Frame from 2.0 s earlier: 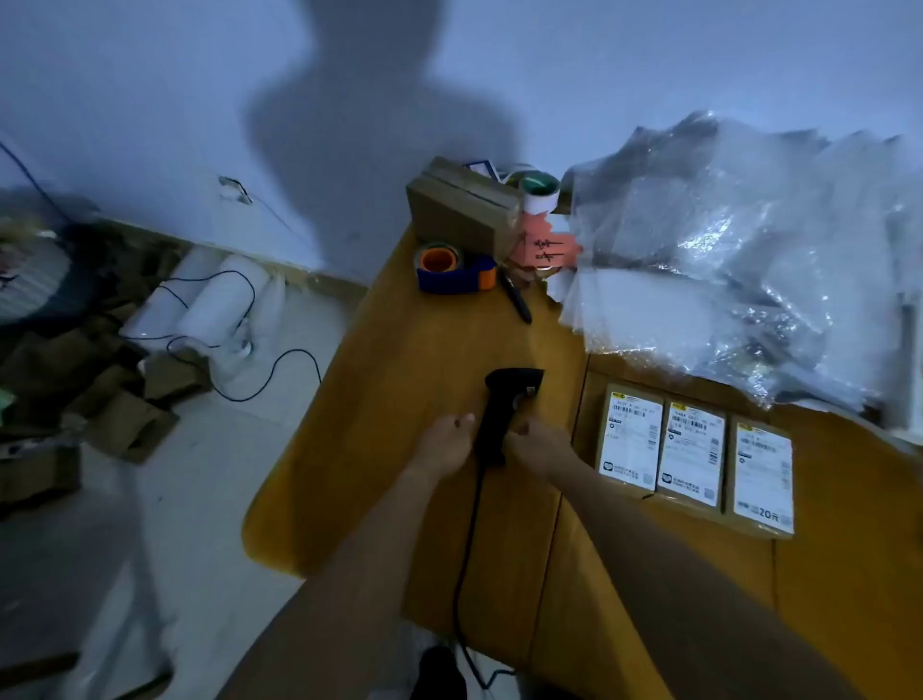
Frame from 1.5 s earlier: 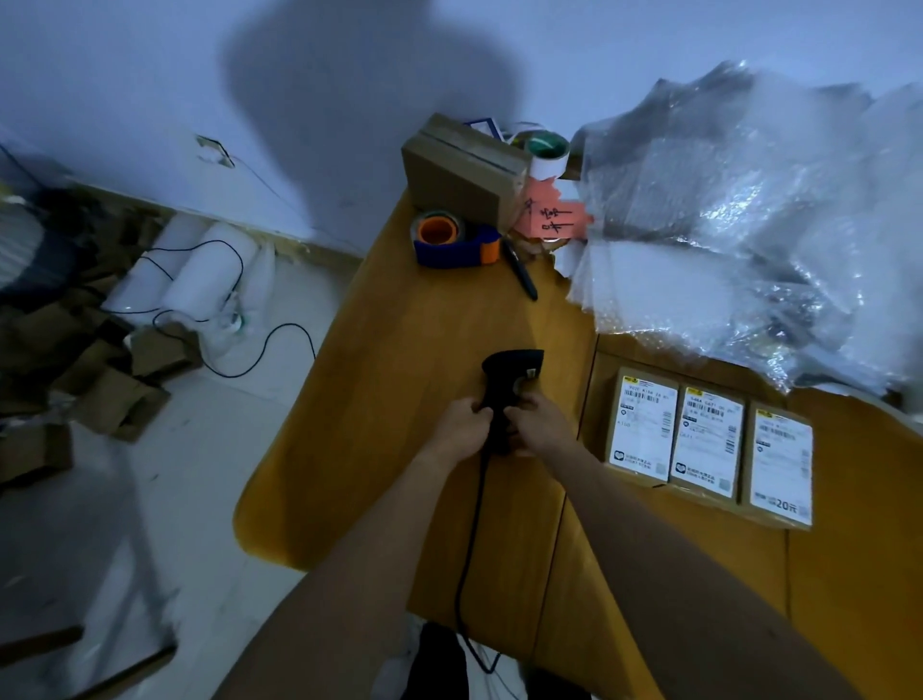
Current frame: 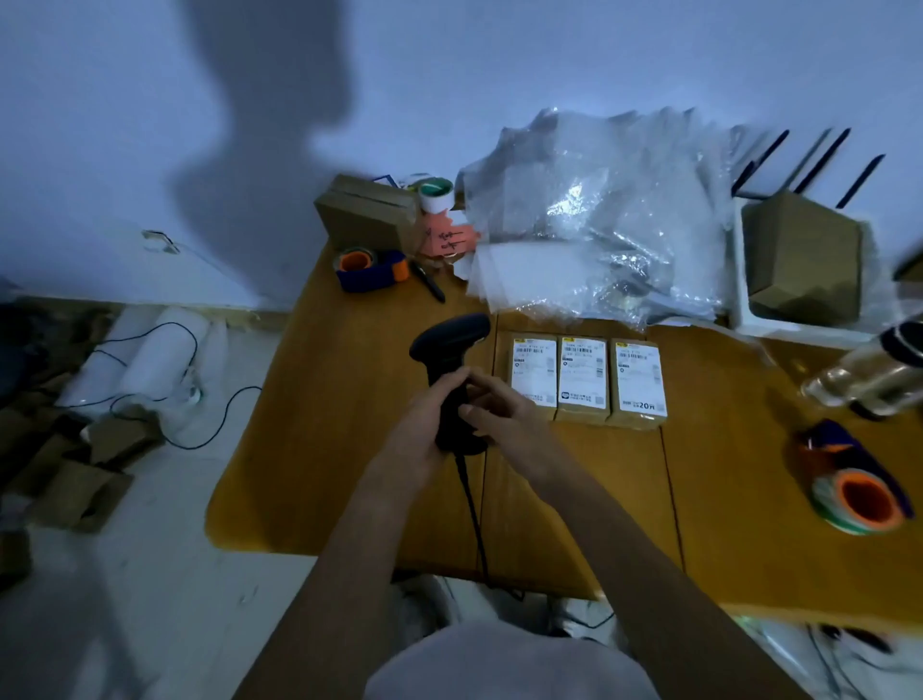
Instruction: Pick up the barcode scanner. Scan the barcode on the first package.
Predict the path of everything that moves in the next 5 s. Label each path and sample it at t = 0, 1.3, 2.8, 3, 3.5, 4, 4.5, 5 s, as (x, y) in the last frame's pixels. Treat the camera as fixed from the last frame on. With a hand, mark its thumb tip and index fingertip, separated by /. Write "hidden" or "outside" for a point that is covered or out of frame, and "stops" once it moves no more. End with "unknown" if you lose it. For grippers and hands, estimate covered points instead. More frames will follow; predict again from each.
black barcode scanner: (447, 368) (423, 410) (394, 408) (393, 409) (388, 419) (408, 426) (460, 419) (485, 427)
small cardboard package with white label: (532, 374) (532, 374) (523, 366) (502, 370) (482, 371) (498, 406) (544, 412) (566, 417)
left hand: (468, 373)/(486, 380) (450, 416)/(446, 426) (421, 414)/(419, 421) (421, 416)/(419, 424) (417, 427)/(413, 436) (437, 440)/(439, 440) (489, 431)/(485, 439) (511, 441)/(502, 456)
right hand: (463, 405)/(461, 370) (514, 413)/(519, 395) (507, 379)/(554, 367) (498, 389)/(543, 363) (474, 402)/(520, 368) (494, 431)/(519, 409) (533, 439)/(548, 417) (552, 442)/(562, 420)

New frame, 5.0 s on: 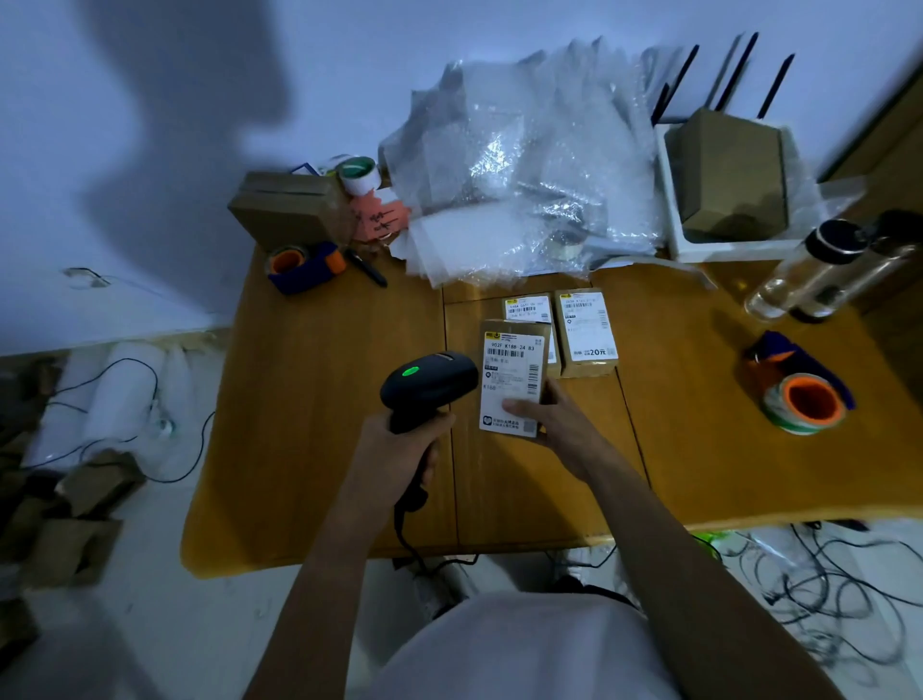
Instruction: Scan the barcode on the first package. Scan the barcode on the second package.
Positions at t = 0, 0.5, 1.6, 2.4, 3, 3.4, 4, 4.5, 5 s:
black barcode scanner: (420, 408) (423, 422) (396, 429) (387, 423) (394, 414) (388, 418) (396, 415) (406, 414) (408, 415)
small cardboard package with white label: (513, 380) (515, 391) (488, 388) (460, 336) (470, 334) stops
left hand: (451, 416)/(446, 432) (456, 431)/(443, 455) (430, 433)/(427, 442) (420, 427)/(415, 441) (426, 417)/(421, 431) (420, 422)/(413, 435) (428, 418)/(423, 433) (436, 420)/(431, 434) (440, 421)/(434, 435)
right hand: (502, 407)/(512, 383) (503, 417)/(515, 392) (492, 421)/(502, 402) (462, 356)/(464, 363) (470, 360)/(476, 368) (476, 365)/(476, 379) (507, 379)/(509, 394) (521, 359)/(560, 337) (518, 363)/(565, 342)

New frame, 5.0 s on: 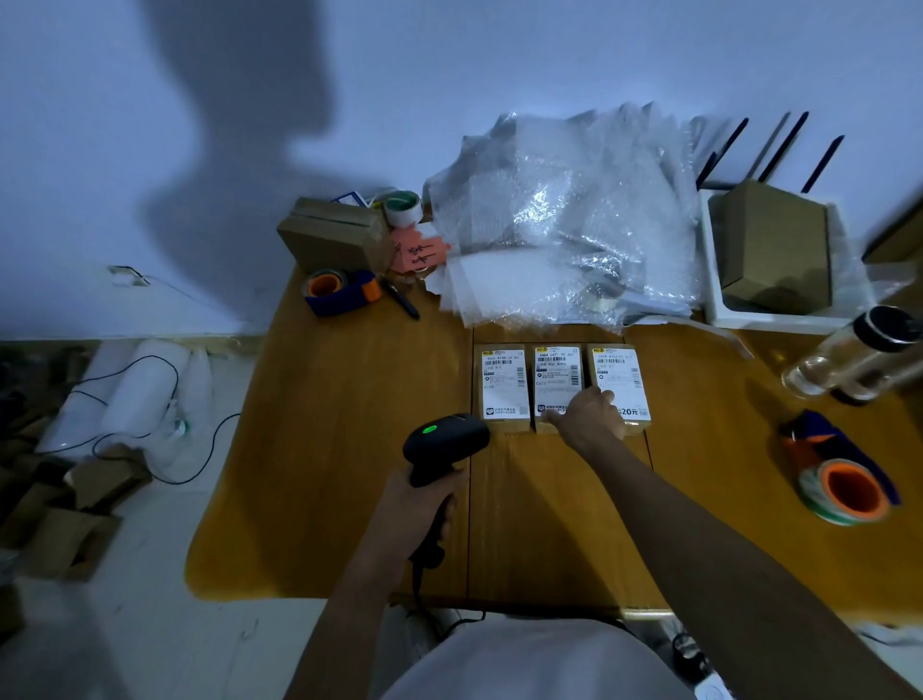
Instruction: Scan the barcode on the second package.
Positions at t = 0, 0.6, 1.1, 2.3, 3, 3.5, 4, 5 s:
black barcode scanner: (437, 463) (439, 464) (443, 468) (463, 482) (468, 491) (464, 491) (454, 485) (444, 505)
small cardboard package with white label: (557, 384) (548, 383) (558, 395) (562, 435) (554, 447) (553, 447) (557, 443) (557, 390)
left hand: (468, 474)/(461, 488) (470, 473)/(462, 488) (474, 479)/(465, 497) (495, 503)/(489, 519) (501, 508)/(492, 532) (498, 512)/(493, 530) (489, 500)/(482, 510) (475, 520)/(472, 539)
right hand: (545, 414)/(594, 397) (537, 411)/(599, 393) (536, 434)/(587, 423) (549, 486)/(567, 463) (544, 496)/(563, 471) (543, 496)/(562, 472) (551, 487)/(563, 472) (557, 411)/(562, 416)

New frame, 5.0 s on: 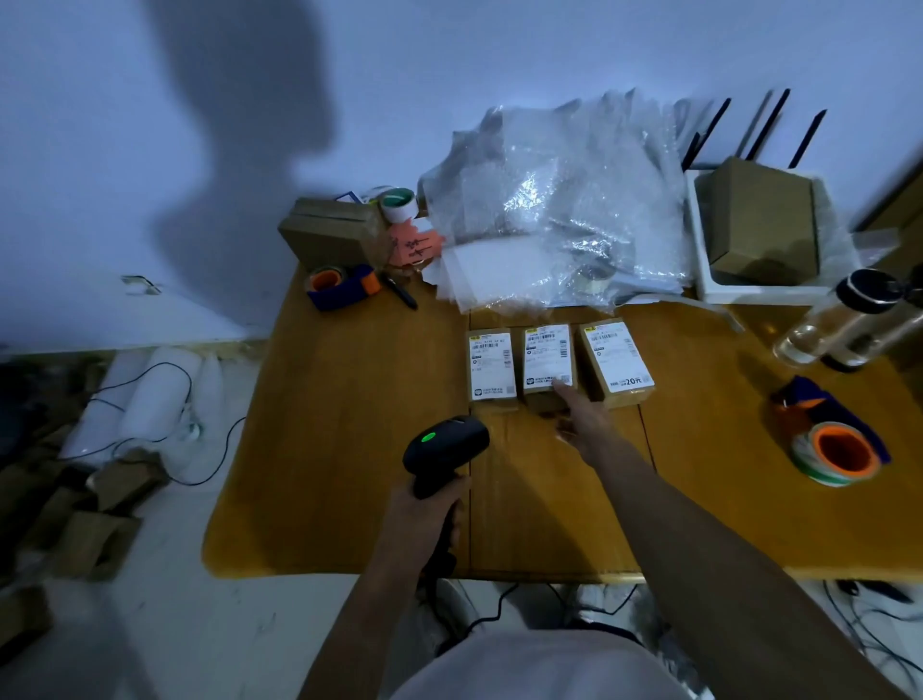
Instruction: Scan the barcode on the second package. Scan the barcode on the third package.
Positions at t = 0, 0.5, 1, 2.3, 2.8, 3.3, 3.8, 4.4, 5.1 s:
black barcode scanner: (438, 468) (432, 462) (422, 451) (450, 393) (452, 399) (449, 399) (457, 397) (436, 387) (435, 419)
small cardboard package with label marked 20: (616, 361) (616, 361) (616, 361) (613, 363) (613, 361) (614, 359) (610, 361) (606, 362) (527, 379)
left hand: (469, 480)/(466, 498) (463, 473)/(460, 487) (455, 461)/(451, 472) (482, 401)/(476, 407) (485, 407)/(481, 414) (483, 406)/(478, 409) (489, 408)/(488, 411) (467, 395)/(466, 410) (467, 431)/(465, 452)
right hand: (550, 385)/(556, 392) (554, 385)/(562, 399) (551, 393)/(570, 379) (625, 383)/(664, 365) (613, 389)/(658, 374) (601, 395)/(661, 380) (587, 400)/(634, 392) (599, 399)/(603, 391) (528, 430)/(544, 404)

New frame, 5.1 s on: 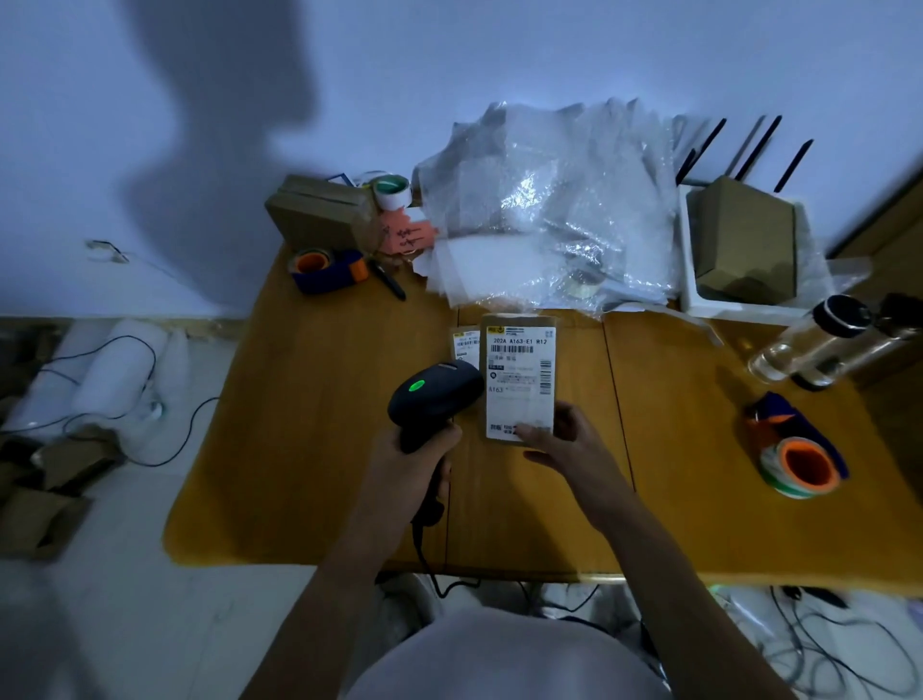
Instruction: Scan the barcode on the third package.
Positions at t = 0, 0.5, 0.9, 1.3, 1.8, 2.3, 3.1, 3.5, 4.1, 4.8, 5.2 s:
black barcode scanner: (427, 414) (435, 429) (444, 428) (450, 424) (453, 431) (452, 433) (453, 430) (452, 416) (446, 437) (438, 454) (435, 459)
small cardboard package with label marked 20: (519, 380) (533, 399) (550, 393) (553, 394) (558, 395) (558, 396) (569, 396) (604, 385) (581, 364) (576, 367) (570, 368)
left hand: (459, 429)/(455, 450) (467, 449)/(463, 463) (476, 447)/(472, 461) (483, 443)/(478, 458) (486, 451)/(480, 466) (485, 453)/(479, 470) (485, 449)/(480, 466) (488, 434)/(482, 448) (479, 452)/(471, 466) (470, 469)/(465, 487) (467, 472)/(462, 485)
right hand: (518, 430)/(534, 406) (526, 449)/(551, 424) (536, 442)/(561, 421) (539, 439)/(567, 419) (544, 442)/(571, 421) (547, 444)/(568, 424) (556, 442)/(578, 425) (594, 413)/(602, 416) (595, 381)/(585, 394) (585, 387)/(595, 388) (571, 398)/(587, 388)

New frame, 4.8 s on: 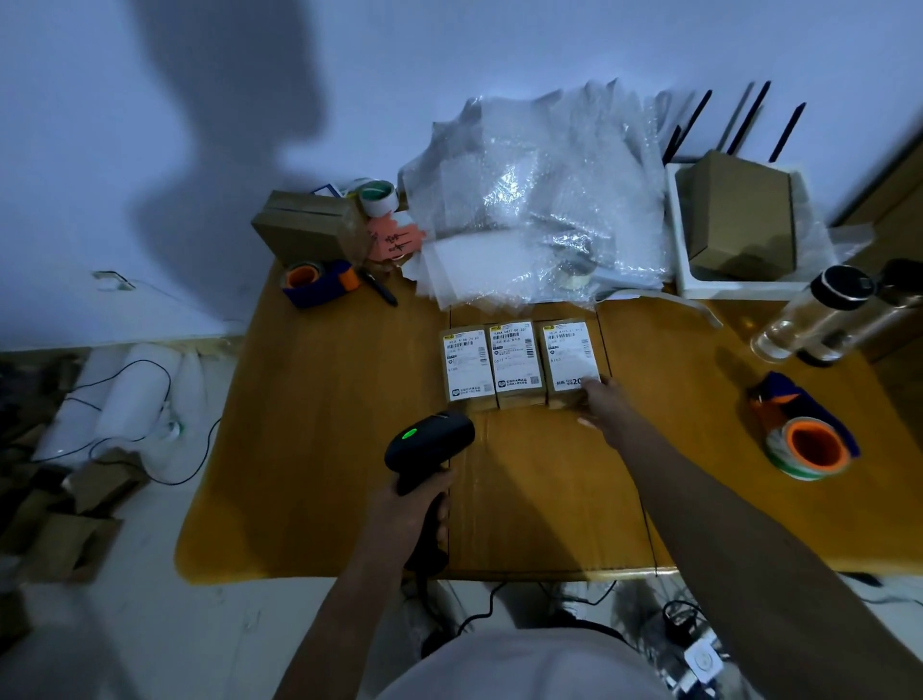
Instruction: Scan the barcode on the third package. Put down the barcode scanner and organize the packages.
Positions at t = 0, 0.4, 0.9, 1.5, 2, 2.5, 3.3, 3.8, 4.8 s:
black barcode scanner: (423, 462) (421, 467) (413, 463) (393, 412) (359, 394) (384, 376) (382, 378) (384, 374) (382, 363)
left hand: (455, 474)/(451, 493) (453, 478)/(450, 491) (447, 473)/(442, 490) (422, 415)/(431, 424) (369, 401)/(392, 400) (376, 410)/(387, 406) (401, 429)/(391, 406) (392, 434)/(367, 395) (413, 384)/(409, 378)
right hand: (579, 380)/(590, 379) (566, 392)/(583, 380) (572, 388)/(594, 375) (468, 400)/(460, 416) (387, 458)/(385, 452) (383, 413)/(390, 410) (384, 406)/(395, 405) (393, 411)/(396, 405) (455, 345)/(452, 352)

